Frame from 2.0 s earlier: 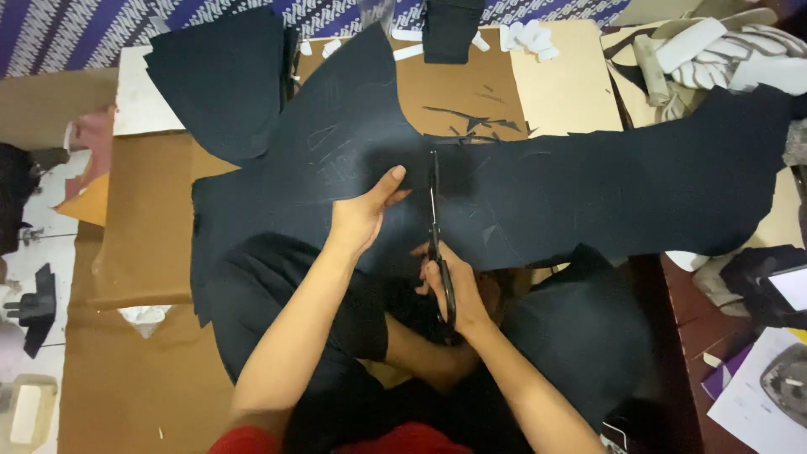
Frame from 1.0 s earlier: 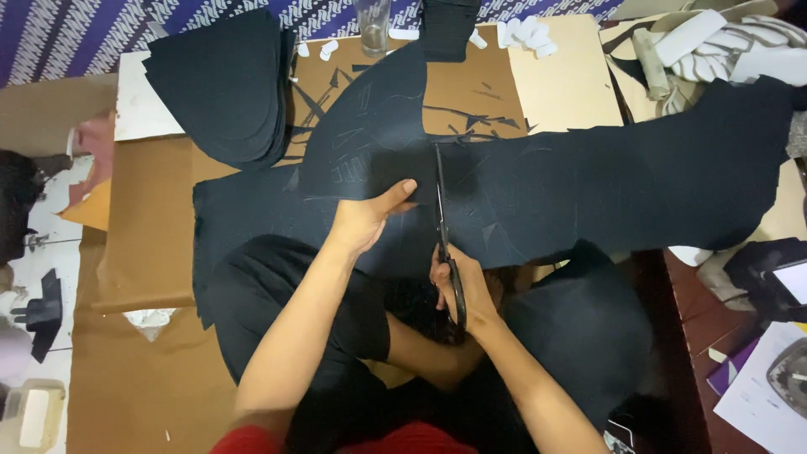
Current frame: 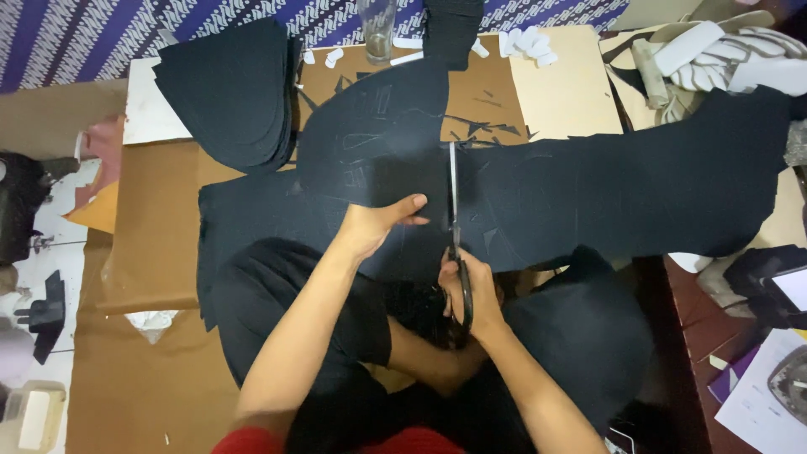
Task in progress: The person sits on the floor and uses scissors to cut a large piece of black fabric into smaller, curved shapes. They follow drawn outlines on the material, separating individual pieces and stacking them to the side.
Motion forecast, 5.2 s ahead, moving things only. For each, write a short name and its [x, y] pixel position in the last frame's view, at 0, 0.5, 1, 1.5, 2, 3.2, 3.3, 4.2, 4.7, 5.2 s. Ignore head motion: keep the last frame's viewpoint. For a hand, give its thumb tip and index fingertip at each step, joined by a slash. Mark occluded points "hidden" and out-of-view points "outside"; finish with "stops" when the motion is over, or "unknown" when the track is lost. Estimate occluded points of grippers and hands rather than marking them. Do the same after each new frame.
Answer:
black-handled scissors: [456, 240] [518, 212] [503, 210] [508, 206] [506, 207] [508, 214] [507, 213] [513, 212] [521, 208] [551, 203]
curved black fabric piece: [381, 151] [408, 148] [422, 159] [423, 167] [426, 168] [431, 171] [432, 170] [427, 174] [422, 170] [451, 196]
left hand: [423, 197]/[420, 179] [417, 190]/[416, 158] [426, 202]/[431, 181] [421, 230]/[425, 213] [429, 227]/[433, 209] [430, 216]/[435, 199] [432, 208]/[435, 191] [424, 215]/[426, 186] [419, 211]/[416, 174] [393, 199]/[391, 194]
right hand: [438, 257]/[445, 284] [471, 232]/[478, 240] [493, 228]/[469, 204] [485, 225]/[478, 202] [474, 230]/[479, 212] [500, 229]/[479, 251] [495, 228]/[481, 251] [504, 224]/[488, 244] [504, 227]/[489, 252] [487, 230]/[513, 224]

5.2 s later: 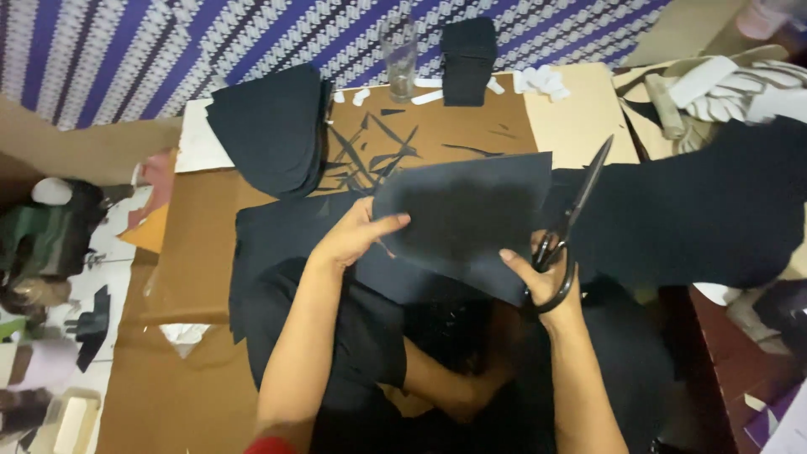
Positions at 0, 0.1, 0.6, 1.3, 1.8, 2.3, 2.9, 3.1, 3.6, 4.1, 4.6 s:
black-handled scissors: [565, 230] [572, 230] [570, 239] [565, 243] [537, 228] [525, 240] [571, 257] [539, 275] [605, 256] [692, 229] [681, 248]
curved black fabric piece: [467, 221] [456, 220] [263, 123] stops
long black fabric strip: [580, 233] [580, 233] [580, 233] [580, 233] [580, 233] [580, 233] [580, 233] [580, 233] [535, 248] [521, 242] [517, 232]
left hand: [411, 222]/[410, 218] [409, 217]/[413, 205] [271, 136]/[259, 126] [512, 276]/[525, 249] [489, 265]/[498, 239] [389, 182]/[390, 177] [455, 302]/[471, 264] [458, 282]/[475, 257] [442, 302]/[467, 269] [438, 316]/[438, 272] [300, 248]/[279, 246]
right hand: [502, 254]/[528, 249] [518, 241]/[533, 238] [525, 235]/[524, 245] [535, 242]/[542, 242] [514, 239]/[523, 240] [509, 248]/[519, 250] [552, 270]/[563, 265] [522, 285]/[531, 282] [583, 245]/[618, 255] [726, 235]/[731, 214] [649, 263]/[676, 265]

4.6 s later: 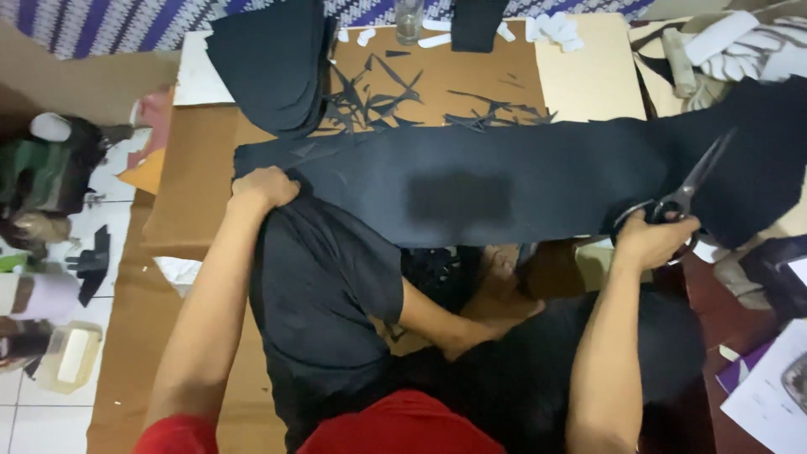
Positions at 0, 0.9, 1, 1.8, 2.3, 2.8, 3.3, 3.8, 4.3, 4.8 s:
black-handled scissors: [678, 202] [549, 306] [550, 306] [545, 267] [545, 269] [536, 244] [527, 220] [525, 203] [521, 194] [518, 190]
long black fabric strip: [517, 180] [494, 178] [494, 178] [492, 177] [493, 175] [488, 177] [486, 178] [484, 174] stops
left hand: [298, 182]/[277, 180] [498, 228]/[492, 234] [506, 219]/[503, 223] [510, 218]/[500, 229] [496, 211]/[493, 216] [499, 220]/[492, 223] [500, 217]/[498, 223] [501, 216]/[502, 227] stops
right hand: [645, 217]/[671, 219] [548, 307]/[520, 323] [550, 310]/[525, 331] [548, 269]/[543, 305] [539, 275]/[541, 312] [539, 249]/[534, 282] [532, 224]/[525, 260] [526, 201]/[522, 243] [525, 194]/[525, 241] [515, 190]/[524, 241]

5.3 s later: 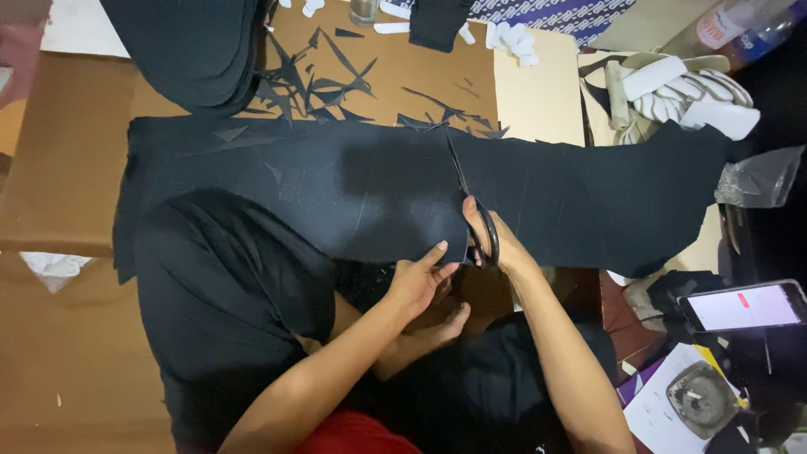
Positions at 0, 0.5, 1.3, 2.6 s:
black-handled scissors: [468, 195] [463, 188] [568, 156] [521, 211]
long black fabric strip: [431, 193] [431, 197] [599, 235] [599, 235]
rectangular black fabric section: hidden hidden [363, 161] [385, 179]
left hand: [448, 240]/[448, 250] [444, 243]/[443, 246] [349, 208]/[374, 196] [358, 180]/[336, 196]
right hand: [463, 196]/[462, 240] [457, 187]/[459, 229] [502, 191]/[530, 183] [498, 205]/[509, 220]

